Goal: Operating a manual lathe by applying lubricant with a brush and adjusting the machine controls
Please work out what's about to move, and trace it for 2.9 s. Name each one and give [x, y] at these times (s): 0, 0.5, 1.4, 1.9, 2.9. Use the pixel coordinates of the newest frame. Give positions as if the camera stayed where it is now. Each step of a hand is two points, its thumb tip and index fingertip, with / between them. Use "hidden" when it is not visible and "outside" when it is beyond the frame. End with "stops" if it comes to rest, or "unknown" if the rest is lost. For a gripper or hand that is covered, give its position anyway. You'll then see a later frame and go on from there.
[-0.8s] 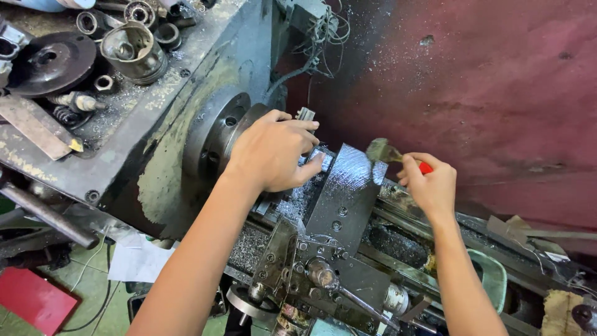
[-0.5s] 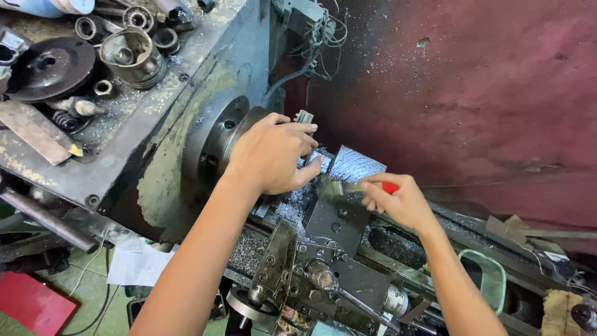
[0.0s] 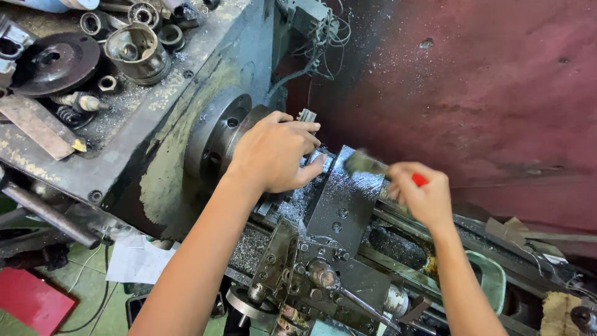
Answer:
small brush with red handle: [382, 169] [385, 182] [391, 167] [395, 155] [375, 158]
right hand: [394, 173]/[389, 170] [396, 185]/[393, 181] [398, 172]/[395, 167] [399, 155]/[396, 155] [387, 156]/[380, 159]

